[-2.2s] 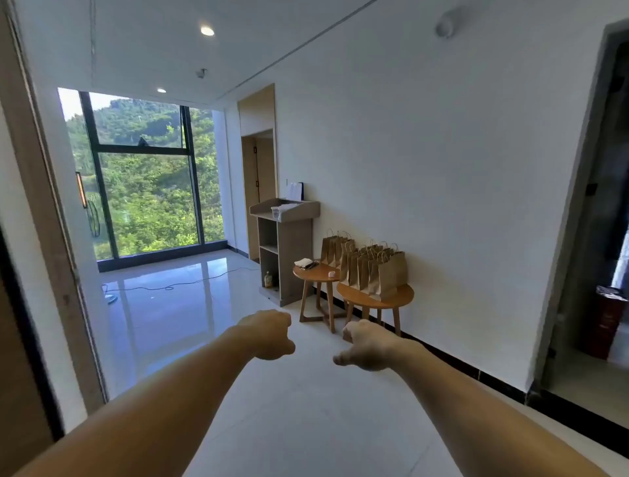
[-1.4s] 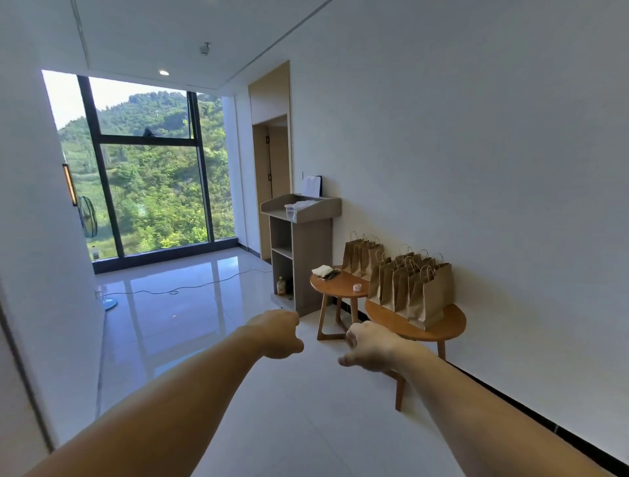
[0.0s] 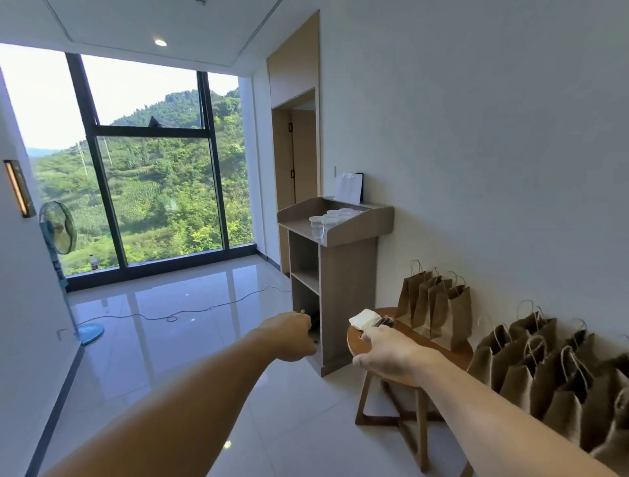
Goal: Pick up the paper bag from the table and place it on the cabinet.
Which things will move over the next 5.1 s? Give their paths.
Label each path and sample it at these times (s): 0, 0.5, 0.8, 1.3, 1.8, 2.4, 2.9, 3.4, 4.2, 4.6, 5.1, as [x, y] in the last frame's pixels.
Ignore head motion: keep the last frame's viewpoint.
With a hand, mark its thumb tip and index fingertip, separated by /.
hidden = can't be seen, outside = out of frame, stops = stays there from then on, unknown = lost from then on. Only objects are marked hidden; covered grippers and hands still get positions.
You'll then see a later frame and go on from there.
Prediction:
brown paper bag: [455, 317] [455, 317] [455, 317] [455, 317] [455, 317] [455, 317] [457, 311] [422, 316] [404, 320] [399, 311] [399, 290]
left hand: [313, 341]/[309, 329] [320, 280]/[316, 279] [332, 263]/[333, 259] [371, 265]/[375, 261] [407, 272]/[410, 272] [426, 283]/[427, 285] [436, 286]/[431, 285] [411, 295]/[401, 300] [388, 306]/[383, 311] [391, 305]/[392, 309] [389, 260]/[392, 255]
right hand: [352, 358]/[360, 341] [340, 293]/[348, 285] [346, 276]/[354, 272] [385, 274]/[395, 273] [418, 280]/[428, 283] [453, 289]/[460, 297] [460, 296]/[461, 297] [418, 302]/[422, 305] [415, 321]/[414, 322] [400, 308]/[409, 315] [405, 266]/[414, 263]

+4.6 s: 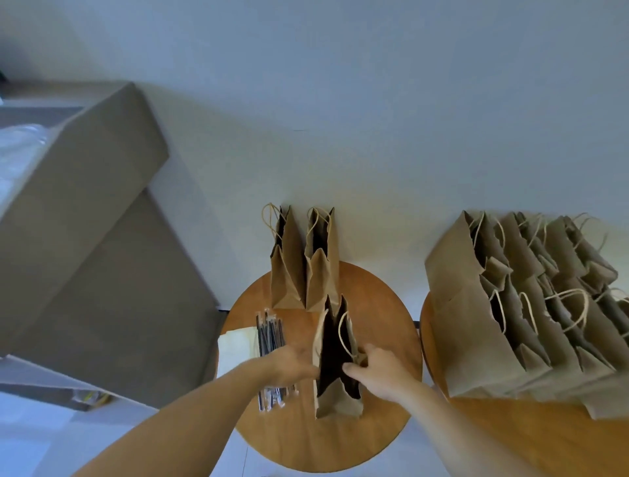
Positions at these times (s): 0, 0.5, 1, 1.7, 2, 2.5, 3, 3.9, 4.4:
brown paper bag: [337, 362] [322, 333] [322, 333] [322, 333] [322, 333] [322, 333] [322, 333] [335, 367] [341, 369]
clear lidded water cup: [95, 133] [95, 133] [95, 133] outside outside outside [196, 128] [332, 280] [349, 331]
left hand: [322, 371]/[312, 356] [255, 273]/[244, 247] outside outside outside outside [138, 138]/[135, 104] [334, 366]/[315, 358] [303, 343]/[303, 356]
right hand: [343, 363]/[352, 351] [304, 268]/[306, 242] [79, 187]/[92, 157] outside outside outside [168, 138]/[160, 61] [325, 288]/[330, 238] [348, 349]/[328, 301]

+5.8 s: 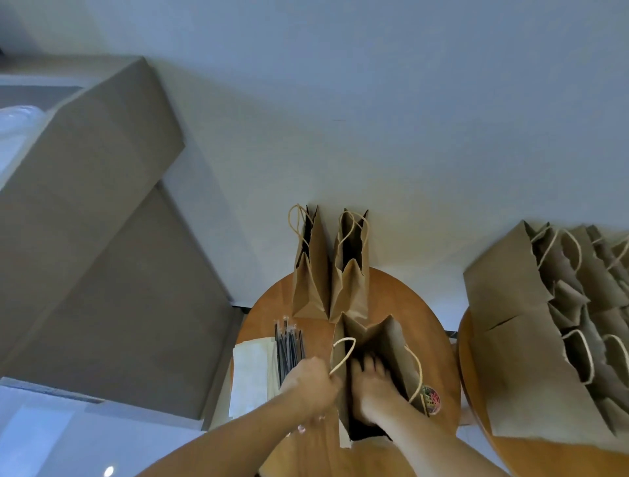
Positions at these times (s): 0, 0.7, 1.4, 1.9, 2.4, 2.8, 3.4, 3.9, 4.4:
white tissue: [253, 376] [253, 376] [247, 374] [248, 374] [252, 375] [248, 369] [252, 343] [263, 316] [338, 278]
wrapped black chopsticks: hidden hidden hidden hidden hidden [298, 365] [266, 334] [269, 321] [342, 280]
left hand: [334, 373]/[329, 388] [256, 351]/[253, 359] [223, 381]/[224, 386] [226, 377]/[229, 372] [248, 363]/[248, 366] [249, 370]/[248, 368] [252, 347]/[259, 339] [271, 307]/[274, 309] [311, 291]/[312, 279]
right hand: [358, 402]/[354, 357] [297, 325]/[301, 339] [256, 379]/[266, 385] [267, 379]/[267, 387] [260, 378]/[264, 378] [297, 377]/[299, 375] [262, 349]/[260, 343] [263, 328]/[277, 324] [336, 278]/[343, 270]

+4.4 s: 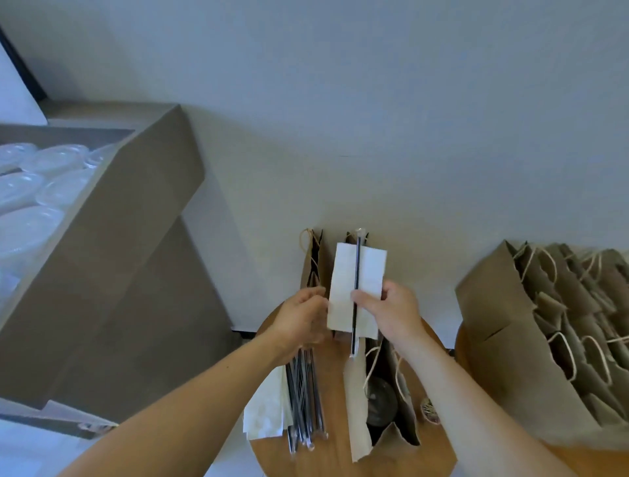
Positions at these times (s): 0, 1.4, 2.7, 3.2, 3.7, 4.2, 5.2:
brown paper bag: [381, 401] [378, 390] [383, 390] [379, 379] [379, 374] [390, 370] [392, 369]
white tissue: [356, 290] [367, 380] hidden hidden hidden hidden hidden
left hand: [329, 304]/[327, 294] [349, 393]/[351, 405] [380, 384]/[379, 402] [366, 371]/[368, 359] [347, 358]/[354, 358] [380, 346]/[376, 354] [382, 348]/[379, 352]
right hand: [352, 291]/[358, 284] [375, 385]/[373, 387] [407, 382]/[401, 363] [409, 347]/[406, 347] [412, 338]/[410, 334] [443, 363]/[438, 367] [439, 404]/[436, 406]

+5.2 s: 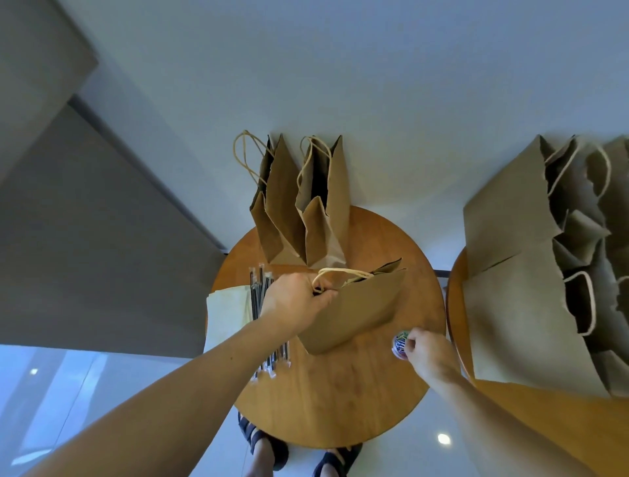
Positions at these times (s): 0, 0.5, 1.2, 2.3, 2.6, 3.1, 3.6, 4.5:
brown paper bag: [351, 308] [339, 312] [339, 312] [338, 314] [343, 312] [330, 317] [157, 432] hidden
yellow paper clip: hidden [345, 298] hidden hidden hidden [321, 287] [113, 366] hidden
left hand: [333, 287]/[333, 290] [332, 285]/[326, 296] [327, 283]/[316, 299] [328, 287]/[325, 296] [308, 316]/[298, 276] [274, 309]/[272, 322] [20, 431]/[39, 435] unknown
right hand: [411, 341]/[409, 342] [351, 303]/[342, 299] [333, 283]/[322, 274] [332, 287]/[327, 275] [386, 279]/[392, 241] [377, 275]/[378, 276] [209, 329]/[213, 330] unknown

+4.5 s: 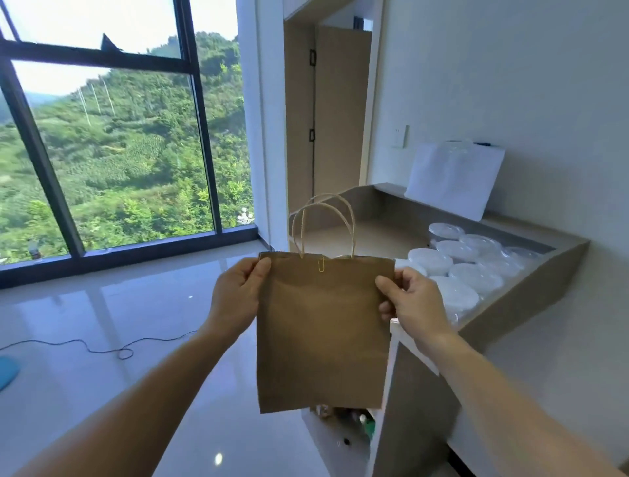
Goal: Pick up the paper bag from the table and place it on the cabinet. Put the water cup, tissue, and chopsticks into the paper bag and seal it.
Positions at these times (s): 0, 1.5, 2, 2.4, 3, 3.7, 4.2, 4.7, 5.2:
brown paper bag: [322, 332] [355, 199] [361, 201] [356, 196] [356, 196] hidden hidden hidden hidden
yellow paper clip: [321, 266] [357, 169] [363, 170] [355, 166] hidden hidden hidden hidden hidden
left hand: [264, 258]/[276, 268] [337, 172]/[333, 181] [344, 173]/[342, 181] [344, 177]/[336, 168] [413, 212]/[414, 201] outside outside outside outside
right hand: [378, 278]/[378, 284] [382, 172]/[380, 175] [387, 174]/[384, 177] [384, 169]/[391, 176] [441, 199]/[454, 207] outside outside outside outside

